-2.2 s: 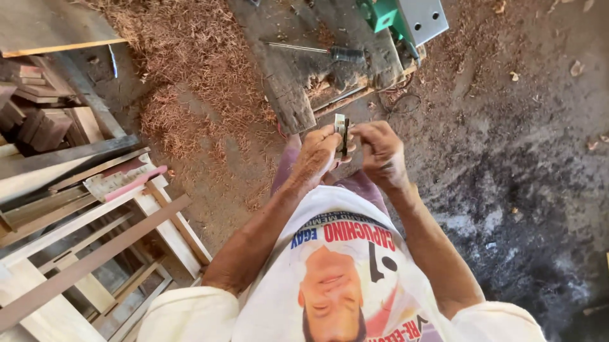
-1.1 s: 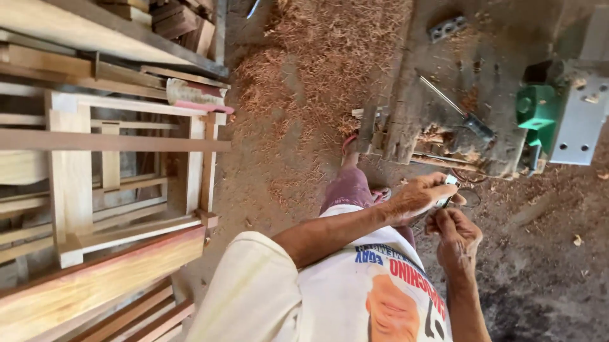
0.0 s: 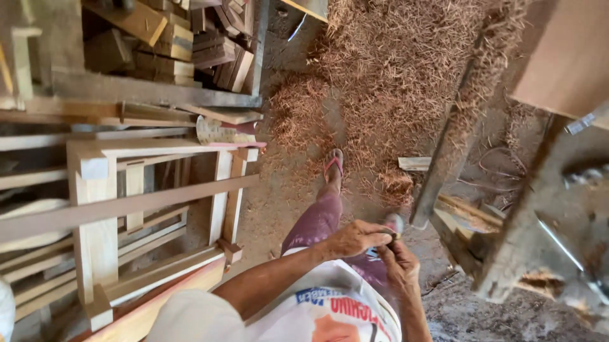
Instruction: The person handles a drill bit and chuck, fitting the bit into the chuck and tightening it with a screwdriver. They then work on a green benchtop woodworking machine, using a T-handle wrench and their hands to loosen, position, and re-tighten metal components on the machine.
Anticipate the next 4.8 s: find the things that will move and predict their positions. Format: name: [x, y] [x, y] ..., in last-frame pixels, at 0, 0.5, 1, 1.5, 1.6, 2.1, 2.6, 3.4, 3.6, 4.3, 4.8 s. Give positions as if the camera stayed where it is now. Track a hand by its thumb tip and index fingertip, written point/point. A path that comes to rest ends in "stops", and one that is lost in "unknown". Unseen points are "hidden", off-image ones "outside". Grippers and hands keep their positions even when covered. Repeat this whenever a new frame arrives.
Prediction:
small metal planer blade holder: [383, 237] [356, 130] [380, 93] [382, 112] [371, 97] [375, 100] [432, 246] [528, 277] [553, 278] [589, 259] [575, 284]
thin wood splinter: hidden hidden hidden hidden hidden [373, 60] [456, 244] hidden hidden hidden hidden
left hand: [386, 241]/[394, 238] [314, 95]/[317, 100] [285, 61]/[281, 60] [281, 47]/[277, 51] [297, 51]/[295, 59] [360, 69]/[362, 73] [441, 243]/[438, 244] [519, 280]/[515, 278] [561, 277]/[585, 268] [590, 250]/[582, 248] [585, 264]/[577, 272]
right hand: [383, 247]/[382, 236] [356, 131]/[351, 133] [382, 96]/[382, 92] [383, 122]/[381, 123] [375, 104]/[372, 106] [373, 105]/[373, 103] [430, 248]/[430, 238] [549, 291]/[547, 282] [563, 287]/[559, 282] [589, 282]/outside [588, 315]/[600, 305]

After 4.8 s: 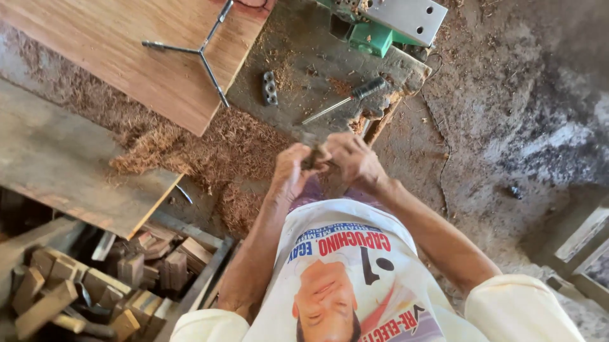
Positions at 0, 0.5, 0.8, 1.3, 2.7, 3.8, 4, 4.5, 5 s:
small metal planer blade holder: [315, 158] [286, 154] [287, 145] [301, 136] [330, 130] [279, 163] [283, 152] [295, 155] [285, 135]
black-handled screwdriver: [346, 100] [346, 100] [346, 100] [346, 100] [346, 100] [346, 100] [346, 100] [331, 89] [334, 94]
left hand: [303, 145]/[314, 147] [275, 141]/[297, 139] [277, 132]/[297, 131] [305, 141]/[310, 124] [329, 146]/[329, 119] [274, 151]/[283, 142] [282, 144]/[291, 138] [291, 144]/[302, 143] [278, 130]/[284, 120]
right hand: [341, 155]/[330, 149] [360, 140]/[357, 143] [366, 97]/[363, 87] [343, 116]/[338, 100] [355, 116]/[352, 119] [345, 148]/[341, 140] [358, 117]/[351, 114] [358, 99]/[353, 94] [340, 97]/[338, 87]

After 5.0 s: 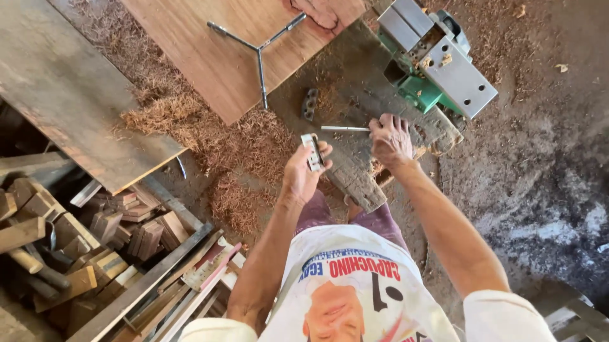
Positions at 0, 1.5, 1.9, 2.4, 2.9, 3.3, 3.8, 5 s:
small metal planer blade holder: [313, 153] [316, 140] [306, 130] [356, 182] [345, 161] [334, 155] [340, 156] [340, 161]
black-handled screwdriver: [369, 130] [349, 174] [367, 195] [376, 168] [416, 186] [381, 205] [383, 207] [378, 200]
left hand: [309, 147]/[316, 139] [306, 134]/[315, 122] [299, 121]/[308, 114] [336, 174]/[344, 148] [338, 164]/[353, 161] [332, 153]/[341, 145] [337, 155]/[347, 149] [339, 158]/[346, 154]
right hand: [373, 135]/[375, 125] [357, 177]/[348, 181] [365, 200]/[365, 211] [366, 179]/[366, 180] [405, 217]/[403, 187] [392, 235]/[396, 209] [392, 230]/[396, 213] [389, 224]/[387, 203]

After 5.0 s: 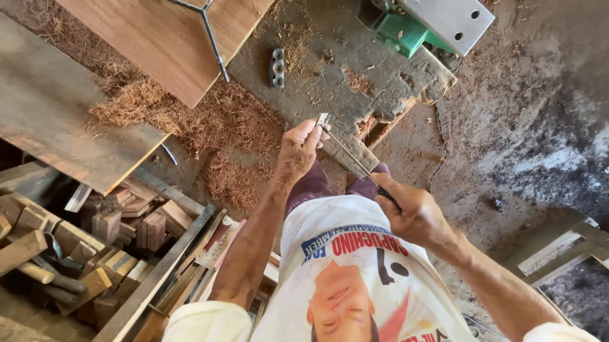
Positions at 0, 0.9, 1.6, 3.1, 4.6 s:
small metal planer blade holder: [321, 130] [305, 117] [308, 112] [311, 122] [326, 115]
black-handled screwdriver: [365, 171] [360, 165] [360, 164] [357, 160] [365, 75]
left hand: [320, 128]/[327, 122] [300, 118]/[309, 109] [305, 114]/[311, 99] [309, 118]/[318, 112] [323, 111]/[328, 106]
right hand: [378, 197]/[375, 174] [377, 181]/[380, 178] [377, 177]/[375, 177] [374, 178]/[374, 168] [331, 116]/[334, 112]

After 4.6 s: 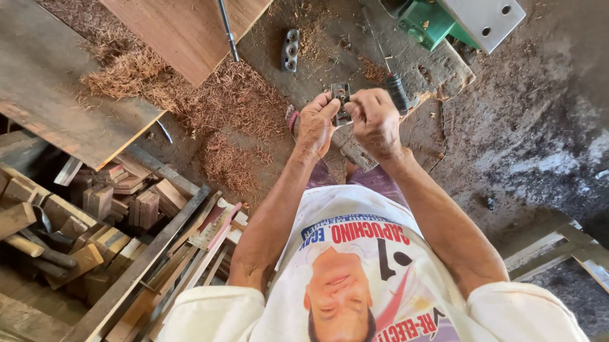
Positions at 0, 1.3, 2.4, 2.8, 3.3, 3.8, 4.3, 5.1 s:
small metal planer blade holder: [341, 105] [339, 122] [341, 107] [348, 107] [347, 109] [347, 106] [351, 117] [349, 105]
left hand: [337, 100]/[342, 94] [335, 107]/[341, 104] [337, 103]/[343, 95] [341, 102]/[347, 93] [343, 102]/[348, 97] [342, 99]/[349, 95] [348, 103]/[354, 102] [345, 98]/[352, 96]
right hand: [347, 106]/[351, 102] [344, 113]/[345, 106] [348, 115]/[351, 115] [357, 113]/[358, 112] [354, 116]/[355, 112] [362, 113]/[362, 108] [357, 106]/[357, 101] [358, 115]/[358, 108]

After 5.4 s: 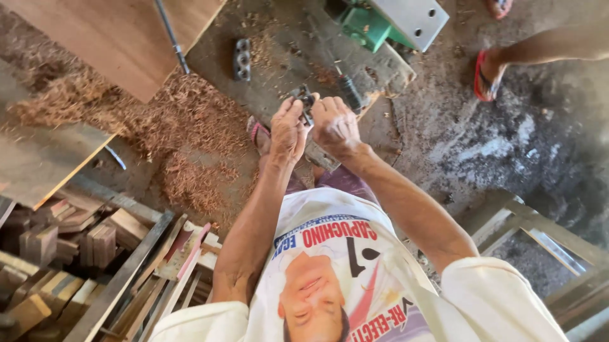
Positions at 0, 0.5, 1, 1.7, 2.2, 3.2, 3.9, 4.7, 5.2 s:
right hand: [315, 113]/[317, 114] [316, 115]/[316, 110] [313, 112]/[315, 112] [305, 113]/[306, 110] [305, 106]/[307, 106] [308, 113]/[308, 107] [308, 112]/[310, 109] [310, 115]/[308, 107] [304, 104]/[305, 101]

